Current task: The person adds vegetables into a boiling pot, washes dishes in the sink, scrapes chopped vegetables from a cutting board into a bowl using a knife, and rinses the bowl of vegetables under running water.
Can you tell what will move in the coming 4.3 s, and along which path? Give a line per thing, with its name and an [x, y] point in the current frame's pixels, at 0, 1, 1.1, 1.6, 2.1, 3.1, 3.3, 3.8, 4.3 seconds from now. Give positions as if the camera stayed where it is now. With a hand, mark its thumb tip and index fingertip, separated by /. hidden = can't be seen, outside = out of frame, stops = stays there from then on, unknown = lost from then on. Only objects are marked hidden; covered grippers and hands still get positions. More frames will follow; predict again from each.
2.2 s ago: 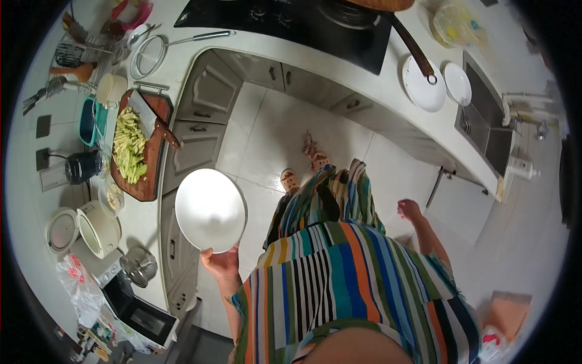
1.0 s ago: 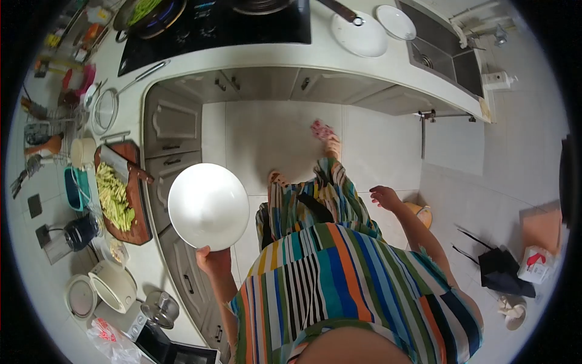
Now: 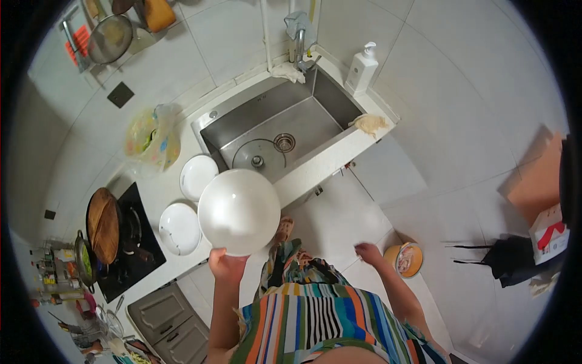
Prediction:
large white bowl: [239, 212] [293, 104] [295, 103] [292, 104] [289, 100] [292, 116] [292, 119] [292, 122] [293, 125]
faucet lever: [312, 62] [316, 65] [313, 69] [313, 69] [313, 69] hidden hidden hidden [315, 77]
left hand: [220, 239]/[226, 214] [285, 119]/[279, 116] [289, 115]/[283, 113] [295, 105]/[284, 109] [290, 105]/[275, 112] [286, 128]/[279, 127] [286, 132]/[280, 132] [287, 134]/[280, 134] [288, 138]/[281, 137]
right hand: [354, 246]/[354, 244] [315, 73]/[316, 71] [302, 82]/[303, 81] [302, 109]/[300, 109] [295, 112]/[294, 113] [294, 81]/[290, 78] [309, 90]/[307, 87] [317, 93]/[313, 90] [316, 90]/[314, 82]

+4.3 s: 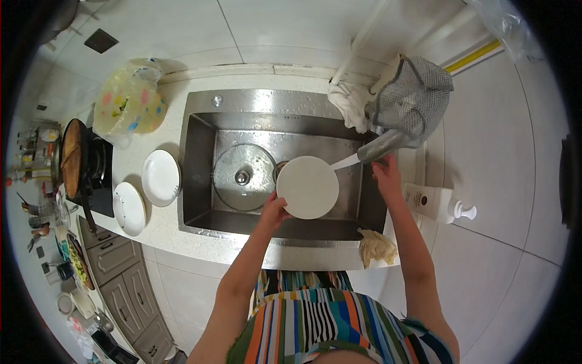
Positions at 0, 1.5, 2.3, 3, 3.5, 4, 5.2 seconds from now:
large white bowl: [307, 187] [309, 190] [195, 240] [194, 253] [173, 291] [155, 293] [100, 305]
white dishcloth: [349, 104] [349, 104] [219, 93] [242, 163] [266, 222] [241, 252] [361, 262]
faucet lever: [386, 157] [398, 139] hidden hidden [394, 133] stops
left hand: [285, 204]/[284, 189] [284, 209]/[286, 192] [186, 271]/[187, 250] [193, 289]/[190, 263] [177, 321]/[172, 300] [159, 322]/[155, 302] [110, 323]/[108, 314]
right hand: [374, 167]/[381, 152] [401, 136]/[396, 130] [221, 110]/[213, 98] [392, 136]/[397, 124] [277, 214]/[271, 201] [249, 267]/[240, 257] [133, 292]/[131, 290]

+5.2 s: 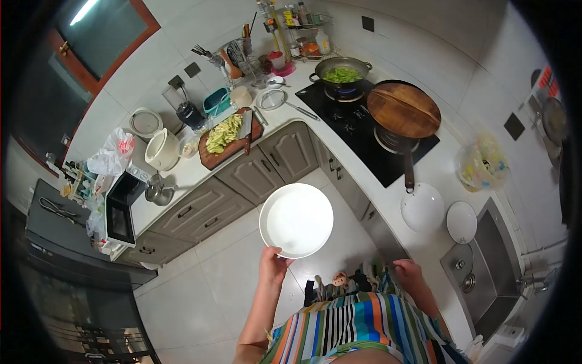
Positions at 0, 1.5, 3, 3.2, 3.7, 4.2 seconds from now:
large white bowl: [296, 220] [271, 109] hidden hidden hidden hidden
grey cabinet door: hidden hidden [419, 293] [419, 293] [412, 315] [399, 305]
left hand: [280, 249]/[279, 235] [266, 123]/[267, 123] [400, 288]/[403, 287] [416, 318]/[418, 318] [432, 326]/[432, 324] [387, 307]/[398, 302]
right hand: [399, 267]/[397, 263] [322, 148]/[322, 148] [387, 333]/[388, 329] [424, 331]/[429, 332] [416, 340]/[420, 338] [413, 308]/[412, 306]

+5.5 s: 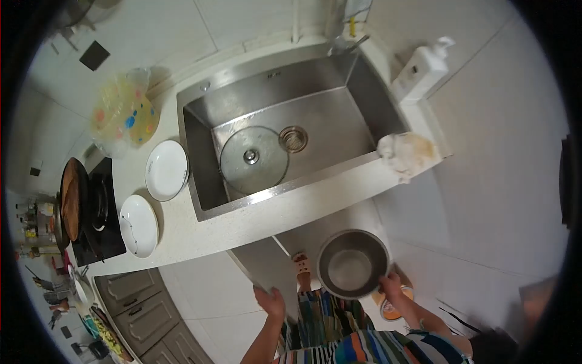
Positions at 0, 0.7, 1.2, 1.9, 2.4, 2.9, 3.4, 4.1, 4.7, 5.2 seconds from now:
steel mixing bowl: [353, 264] [317, 184] [213, 237] [204, 225] stops
glass pot lid: [254, 158] [254, 158] [254, 158] [261, 147] [325, 99] [318, 111] [295, 90] [297, 99] [254, 77] [194, 103]
faucet lever: [357, 43] [357, 43] [355, 50] [358, 51] hidden hidden hidden hidden [362, 64] [364, 58]
left hand: [275, 287]/[259, 283] [275, 237]/[266, 217] [226, 284]/[220, 278] [196, 284]/[183, 282] [293, 103]/[301, 105] [273, 115]/[284, 117] [283, 105]/[291, 113] [289, 95]/[296, 93] [246, 77]/[242, 72] [194, 99]/[189, 96]
right hand: [378, 277]/[377, 275] [396, 165]/[393, 162] [355, 59]/[353, 51] [266, 153]/[261, 144] [336, 106]/[331, 96] [338, 92]/[340, 96] [307, 99]/[306, 96] [326, 132]/[313, 114] [365, 64]/[364, 60] [383, 98]/[379, 96]

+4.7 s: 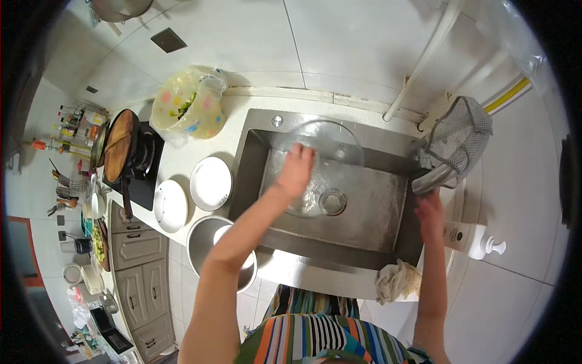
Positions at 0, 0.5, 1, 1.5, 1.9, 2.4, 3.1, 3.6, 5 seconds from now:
steel mixing bowl: [218, 252] [218, 252] [226, 249] [293, 221] [349, 186] [393, 232] [153, 291] [119, 294] [108, 284]
glass pot lid: [317, 167] [260, 136] [257, 136] [257, 136] [257, 136] [257, 136] [257, 136] hidden hidden
faucet lever: [427, 189] [435, 180] [441, 172] [433, 169] [431, 173] hidden hidden hidden hidden
left hand: [312, 160]/[311, 151] [262, 130]/[259, 123] [207, 274]/[198, 274] [268, 257]/[269, 250] [314, 214]/[313, 205] [369, 269]/[375, 268] [156, 316]/[157, 311] [122, 309]/[123, 309] [97, 263]/[101, 263]
right hand: [425, 200]/[430, 189] [416, 237]/[417, 229] [435, 175]/[440, 170] [426, 184]/[434, 173] [429, 180]/[434, 175] [424, 224]/[424, 210] [180, 288]/[172, 280] [125, 252]/[124, 250] [103, 229]/[104, 225]

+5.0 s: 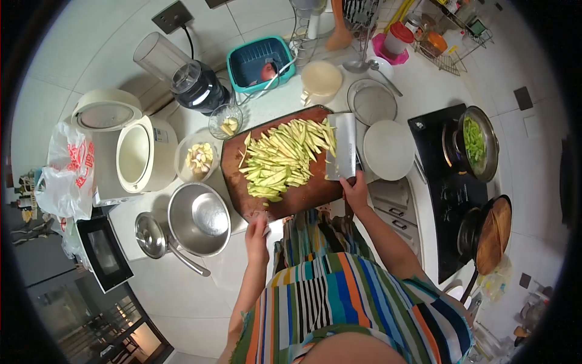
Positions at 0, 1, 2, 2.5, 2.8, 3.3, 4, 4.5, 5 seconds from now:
cleaver with wooden handle: [341, 148] [319, 135] [195, 208] [232, 198] [330, 163] [298, 155] [231, 167] [192, 207] [184, 202]
sliced green vegetable strips: [284, 157] [279, 158] [270, 164] [270, 164] [270, 164] [274, 159] [210, 173] [192, 216] [197, 220]
left hand: [260, 217]/[263, 217] [323, 133]/[308, 112] [205, 217]/[190, 217] [183, 216]/[180, 214] [284, 180]/[245, 168] [296, 158]/[275, 143] [224, 179]/[198, 168] [191, 222]/[175, 220] [182, 216]/[178, 215]
right hand: [343, 180]/[350, 176] [329, 170]/[332, 165] [219, 226]/[220, 218] [264, 226]/[264, 218] [340, 191]/[344, 191] [311, 179]/[314, 178] [252, 197]/[253, 193] [213, 224]/[215, 214] [207, 223]/[211, 216]

